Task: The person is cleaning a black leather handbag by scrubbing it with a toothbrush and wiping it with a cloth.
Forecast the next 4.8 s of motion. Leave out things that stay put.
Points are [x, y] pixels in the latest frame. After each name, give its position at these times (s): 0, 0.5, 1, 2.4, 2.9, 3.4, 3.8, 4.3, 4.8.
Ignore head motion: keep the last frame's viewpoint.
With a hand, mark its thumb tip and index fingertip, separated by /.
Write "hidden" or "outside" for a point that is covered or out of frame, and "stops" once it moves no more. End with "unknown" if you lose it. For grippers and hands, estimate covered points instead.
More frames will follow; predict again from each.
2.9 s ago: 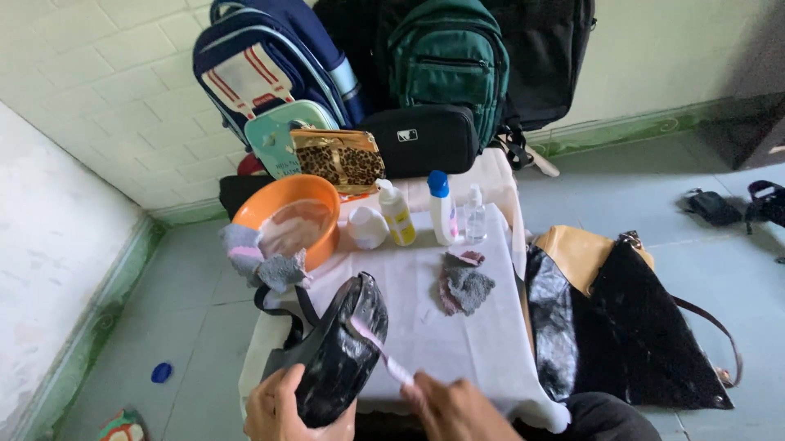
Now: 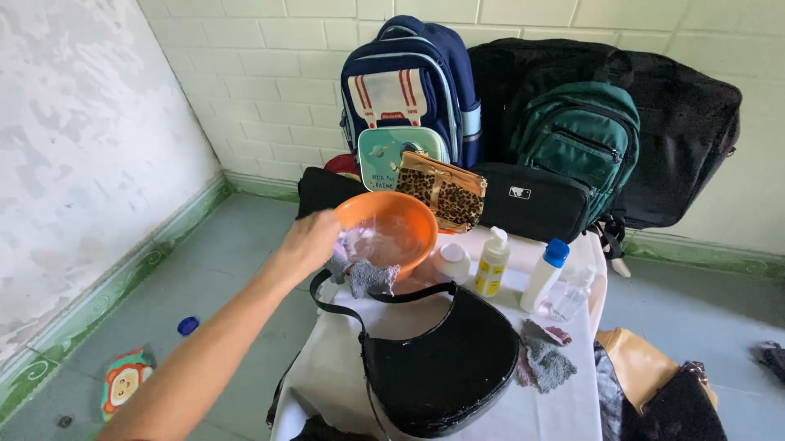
pink toothbrush: [353, 235] [344, 243] [551, 420] [588, 410] stops
grey and pink wiping cloth: [337, 255] [337, 255] [337, 255] [337, 255] [336, 254] [345, 220] [352, 210] [358, 218] [369, 232]
left hand: [333, 233]/[336, 234] [320, 258]/[326, 248] outside [324, 279]/[323, 292] [334, 252]/[327, 264] [325, 206]/[342, 197] [344, 203]/[339, 210] [358, 229]/[356, 215] [355, 238]/[351, 238]

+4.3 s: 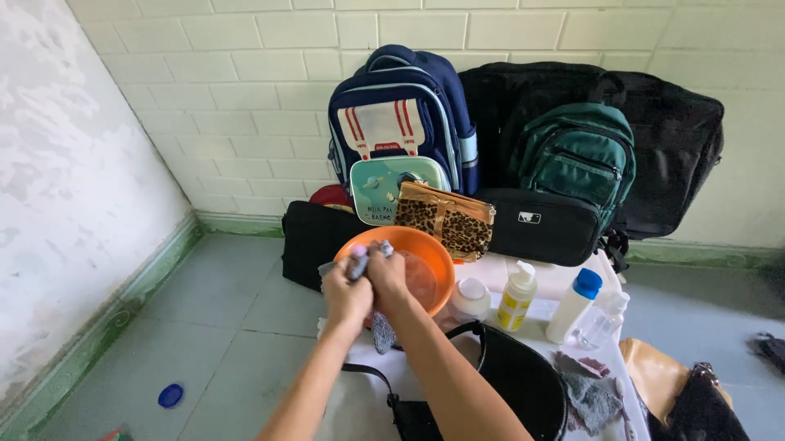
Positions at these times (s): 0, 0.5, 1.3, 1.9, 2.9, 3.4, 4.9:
grey and pink wiping cloth: [365, 257] [376, 270] [362, 253] [389, 248] [397, 256] [396, 249] [379, 257]
left hand: [371, 271]/[364, 255] [371, 282]/[368, 284] [354, 252]/[359, 238] [379, 253]/[376, 200] [388, 258]/[384, 245] [381, 253]/[387, 243] [375, 256]/[374, 262]
right hand: [365, 245]/[364, 253] [378, 251]/[381, 255] [400, 251]/[377, 235] [391, 251]/[387, 242] [408, 258]/[406, 248] [420, 245]/[418, 243] [382, 252]/[397, 253]

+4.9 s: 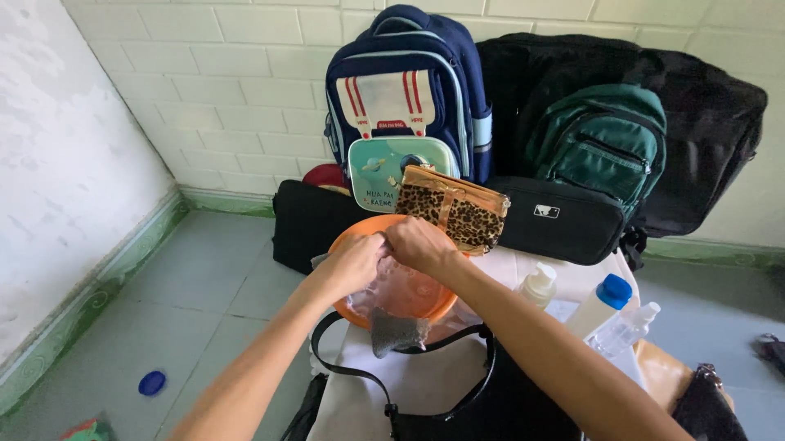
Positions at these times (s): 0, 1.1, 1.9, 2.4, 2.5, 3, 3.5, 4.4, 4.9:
black leather handbag: [497, 404] [497, 404] [497, 404] [497, 404] [497, 404] [497, 404] [497, 404] [497, 404] [496, 429]
grey and pink wiping cloth: [384, 251] [387, 241] [370, 208] [345, 251] [339, 308] outside outside outside outside
left hand: [381, 252]/[378, 258] [385, 251]/[377, 263] [361, 225]/[356, 232] [355, 272]/[348, 268] [370, 342]/[351, 318] outside outside outside outside/[435, 436]
right hand: [388, 245]/[405, 247] [393, 237]/[405, 241] [417, 178]/[416, 189] [400, 262]/[411, 273] [414, 284]/[398, 245] outside outside outside outside

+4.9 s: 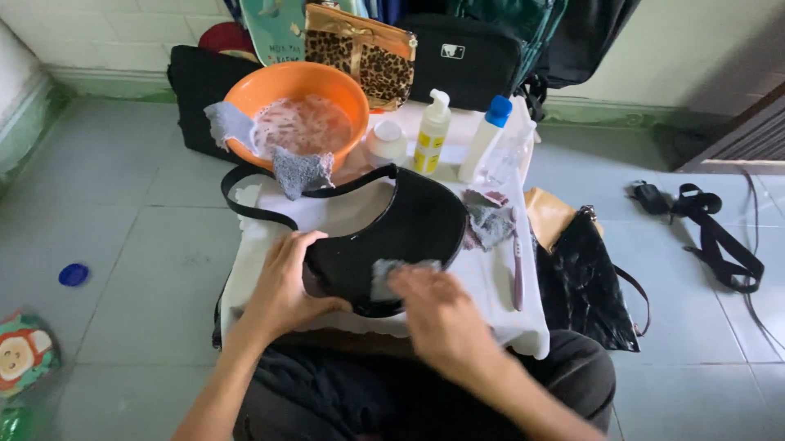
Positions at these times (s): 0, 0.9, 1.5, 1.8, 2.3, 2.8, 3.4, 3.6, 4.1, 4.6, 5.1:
black leather handbag: [392, 239] [418, 232] [427, 219] [458, 212] [466, 201] [455, 204] [446, 213] [455, 201] [440, 219] [411, 239] [415, 243]
grey and pink wiping cloth: [400, 277] [405, 199] [475, 257] [538, 219] [428, 267] [466, 227] [526, 188] [473, 225] [507, 157] [468, 238] [509, 184]
left hand: [350, 310]/[326, 236] [371, 230]/[391, 202] [432, 179]/[424, 230] [428, 177]/[397, 228] [423, 236]/[445, 254] [413, 231]/[441, 257] [415, 233]/[425, 271] [412, 238]/[458, 233] [398, 246]/[412, 277] [371, 258]/[397, 273] [357, 268]/[374, 295]
right hand: [409, 307]/[393, 279] [459, 224]/[418, 190] [539, 280]/[477, 281] [588, 247]/[542, 231] [431, 330]/[423, 255] [491, 234]/[483, 192] [548, 196]/[543, 156] [473, 271]/[499, 199] [533, 174]/[506, 174] [497, 257]/[464, 200] [534, 231]/[513, 171]

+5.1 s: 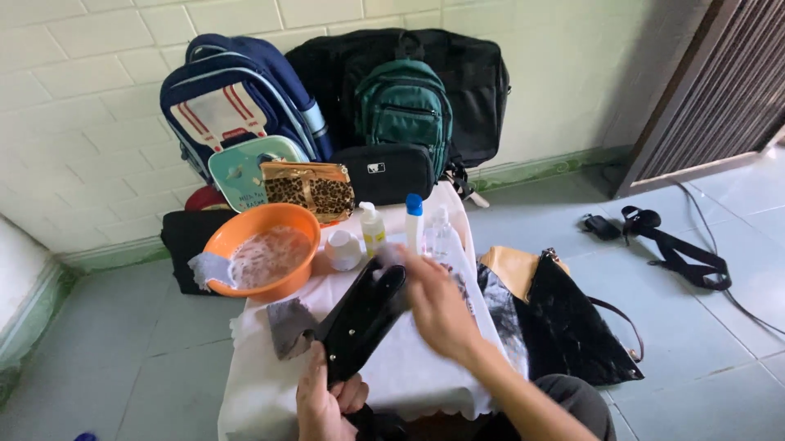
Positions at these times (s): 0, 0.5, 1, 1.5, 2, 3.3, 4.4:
black leather handbag: [363, 318] [357, 325] [361, 293] [352, 289] [348, 285] [328, 281] [339, 300]
grey and pink wiping cloth: [390, 257] [368, 319] [440, 262] [451, 267] [457, 344] [327, 252] [367, 237]
left hand: [311, 350]/[330, 370] [303, 350]/[333, 346] [317, 318]/[318, 323] [313, 306]/[315, 295] [305, 290]/[311, 288] [311, 297]/[320, 278] [277, 327]/[300, 308]
right hand: [415, 285]/[392, 248] [383, 340]/[362, 302] [450, 274]/[438, 274] [460, 267]/[461, 220] [459, 292]/[436, 322] [345, 278]/[329, 246] [392, 257]/[371, 253]

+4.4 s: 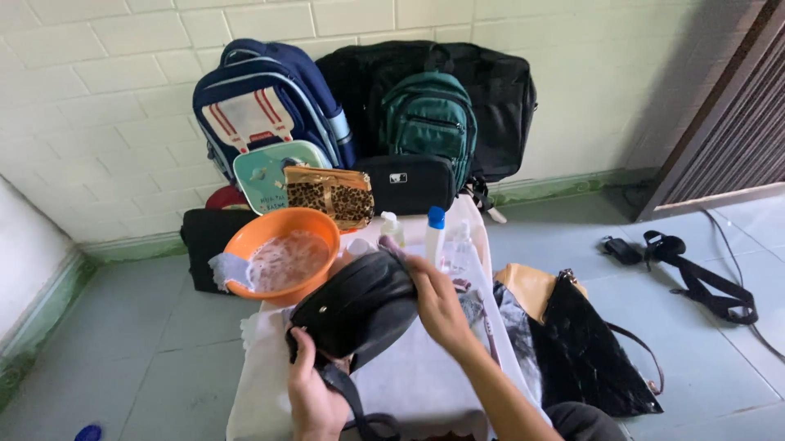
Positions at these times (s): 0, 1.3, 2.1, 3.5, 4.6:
black leather handbag: [358, 309] [326, 336] [392, 325] [392, 325] [377, 319]
grey and pink wiping cloth: [391, 247] [425, 305] [464, 299] [444, 386] [348, 372]
left hand: [296, 332]/[319, 314] [259, 275]/[282, 277] [367, 323]/[357, 275] [279, 341]/[256, 315] [333, 379]/[321, 326]
right hand: [415, 269]/[393, 263] [454, 305]/[439, 279] [470, 323]/[462, 306] [478, 376]/[453, 363] [345, 425]/[333, 393]

